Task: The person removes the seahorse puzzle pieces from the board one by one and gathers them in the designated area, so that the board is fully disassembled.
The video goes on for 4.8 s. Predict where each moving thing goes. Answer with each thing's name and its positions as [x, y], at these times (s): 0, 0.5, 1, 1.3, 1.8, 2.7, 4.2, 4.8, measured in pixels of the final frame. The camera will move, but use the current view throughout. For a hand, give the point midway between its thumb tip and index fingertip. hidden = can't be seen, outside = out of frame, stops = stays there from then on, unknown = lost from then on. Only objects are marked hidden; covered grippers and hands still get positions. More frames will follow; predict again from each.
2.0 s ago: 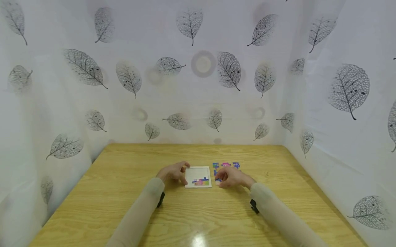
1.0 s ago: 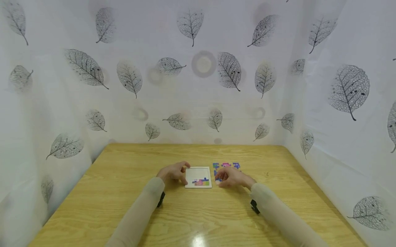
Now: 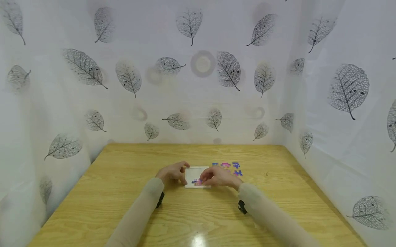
pink and blue puzzle piece: [197, 183] [197, 183] [196, 182] [197, 182] [196, 181] [198, 177] [217, 176] [224, 174]
right hand: [202, 183] [195, 182] [194, 181] [195, 183] [196, 184] [195, 177] [215, 175] [223, 175]

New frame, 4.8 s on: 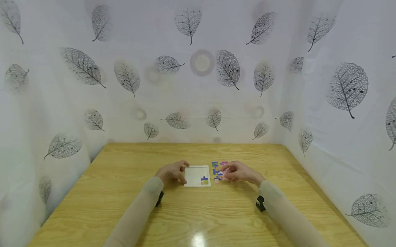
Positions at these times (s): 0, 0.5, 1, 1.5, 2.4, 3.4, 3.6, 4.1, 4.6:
pink and blue puzzle piece: [223, 174] [228, 176] [227, 181] [227, 181] [227, 181] hidden hidden hidden hidden
right hand: [222, 175] [228, 177] [228, 181] [228, 181] [229, 182] [223, 181] [218, 182] [207, 180] [202, 182]

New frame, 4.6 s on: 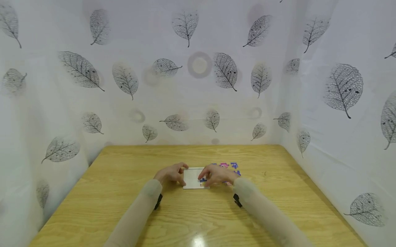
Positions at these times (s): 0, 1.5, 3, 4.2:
blue and yellow corner puzzle piece: [203, 182] [203, 181] [218, 177] [232, 176]
right hand: [201, 184] [201, 183] [215, 180] [229, 178]

